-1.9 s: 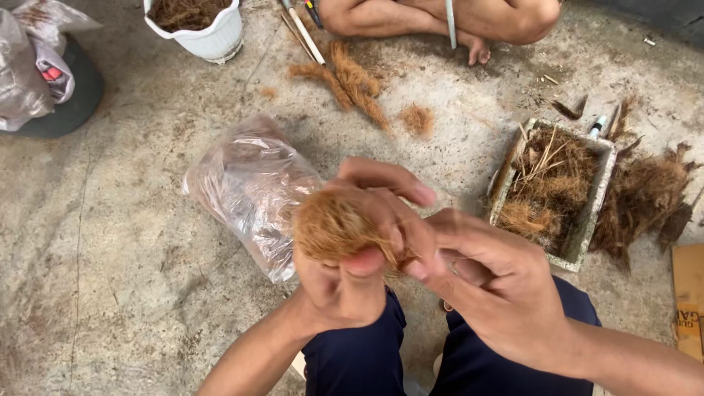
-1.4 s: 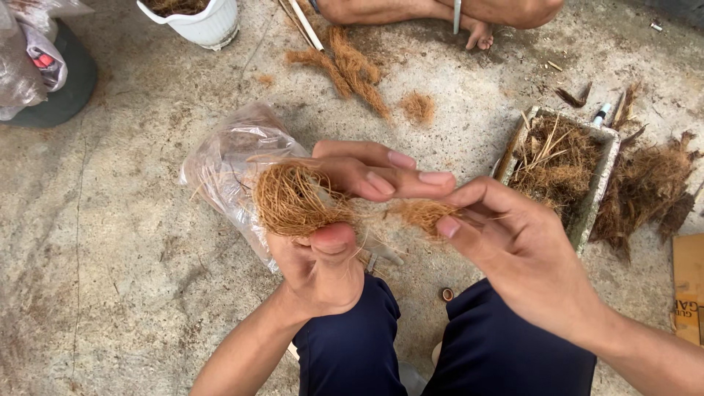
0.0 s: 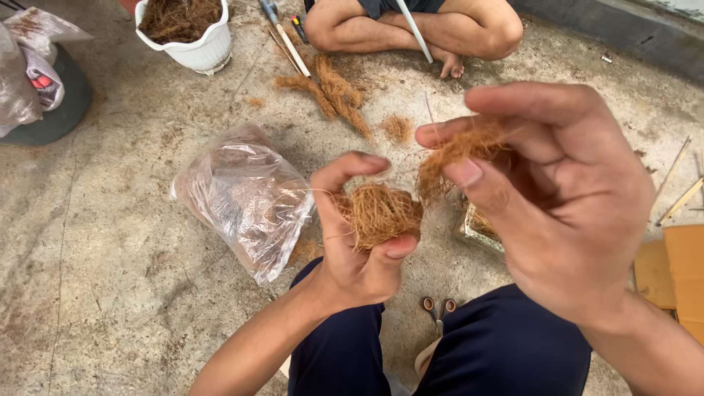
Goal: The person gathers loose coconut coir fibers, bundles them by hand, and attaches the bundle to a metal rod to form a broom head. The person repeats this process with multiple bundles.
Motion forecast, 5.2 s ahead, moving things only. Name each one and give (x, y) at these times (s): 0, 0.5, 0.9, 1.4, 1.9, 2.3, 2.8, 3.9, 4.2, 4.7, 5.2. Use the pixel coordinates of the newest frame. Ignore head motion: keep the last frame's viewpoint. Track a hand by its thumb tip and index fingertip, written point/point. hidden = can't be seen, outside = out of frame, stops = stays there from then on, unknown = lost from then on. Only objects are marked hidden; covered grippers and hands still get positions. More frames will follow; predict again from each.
bundle of brown coconut coir fibers: (382, 215) (370, 211) (370, 199) (374, 204) (379, 199) (386, 224) hidden (395, 196) (413, 200) (376, 204) (365, 203)
left hand: (403, 240)/(367, 161) (391, 245)/(357, 132) (392, 234)/(384, 138) (389, 231)/(399, 164) (400, 224)/(403, 229) (388, 254)/(411, 250) (555, 257)/(545, 199) (403, 229)/(399, 149) (434, 224)/(433, 176) (393, 235)/(414, 184) (413, 212)/(409, 184)
right hand: (462, 158)/(482, 90) (425, 194)/(456, 156) (400, 210)/(423, 185) (423, 208)/(431, 173) (444, 201)/(448, 165) (406, 260)/(372, 194) (439, 330)/(410, 271) (415, 231)/(439, 181) (437, 227)/(455, 204) (463, 240)/(470, 220) (584, 175)/(597, 152)

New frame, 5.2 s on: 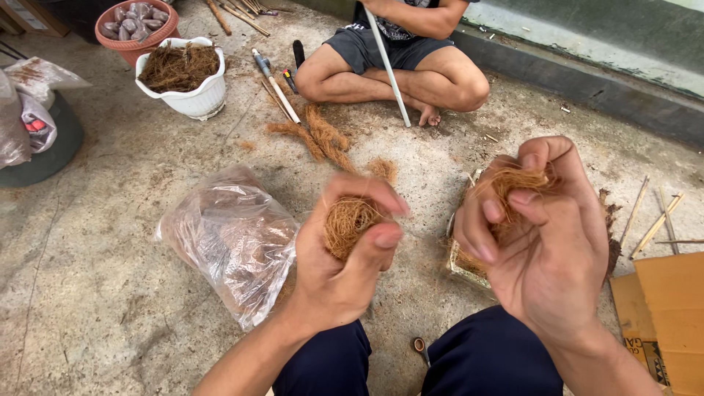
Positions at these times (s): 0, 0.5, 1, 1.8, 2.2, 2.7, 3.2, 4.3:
bundle of brown coconut coir fibers: (350, 224) (371, 234) (428, 261) (436, 254) (430, 266) (445, 259) (419, 199) (411, 200)
left hand: (391, 229)/(387, 207) (354, 251)/(403, 204) (385, 289)/(419, 208) (409, 267)/(443, 250) (441, 288)/(438, 245) (438, 284)/(465, 237) (421, 219)/(443, 202) (412, 227)/(418, 196)
right hand: (525, 195)/(532, 177) (457, 217)/(446, 189) (433, 286)/(407, 250) (436, 251)/(422, 227) (472, 265)/(465, 228) (476, 253)/(485, 235) (553, 112)/(514, 105) (478, 165)/(446, 117)

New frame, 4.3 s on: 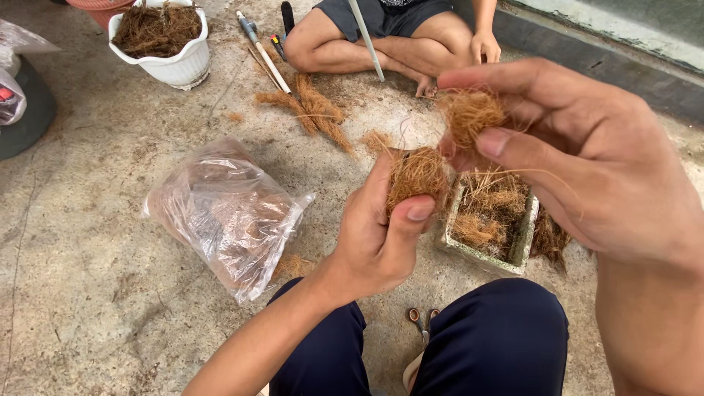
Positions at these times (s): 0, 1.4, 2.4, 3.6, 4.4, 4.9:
bundle of brown coconut coir fibers: (418, 176) (542, 355) (361, 179) (371, 208) (382, 196) (384, 197)
left hand: (420, 205)/(425, 172) (507, 377)/(508, 324) (348, 175)/(356, 161) (360, 181)/(376, 177) (362, 217)/(360, 141) (370, 193)/(363, 132)
right hand: (494, 138)/(460, 83) (428, 233)/(417, 232) (414, 216)/(417, 165) (415, 174)/(398, 156) (394, 158)/(375, 103) (401, 160)/(386, 107)

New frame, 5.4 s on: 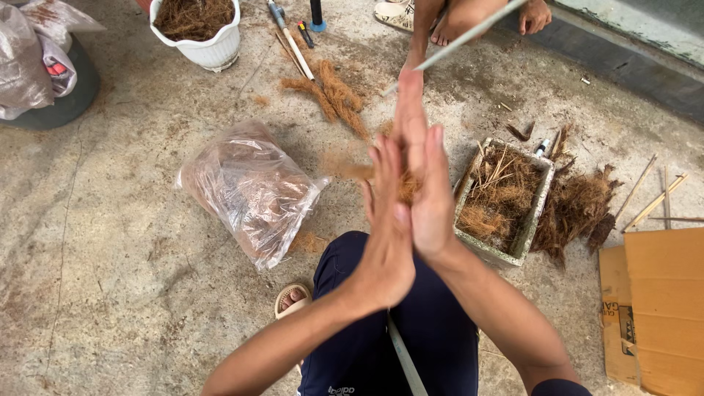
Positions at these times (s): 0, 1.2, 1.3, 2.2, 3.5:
bundle of brown coconut coir fibers: (405, 187) (358, 162) (361, 163) (361, 197) (358, 156)
left hand: (402, 202)/(387, 141) (356, 163)/(364, 157) (352, 164)/(360, 148) (335, 165)/(341, 154) (317, 255)/(317, 257)
right hand: (434, 131)/(411, 81) (375, 201)/(361, 215) (381, 199)/(368, 218) (424, 158)/(372, 173) (355, 174)/(362, 178)

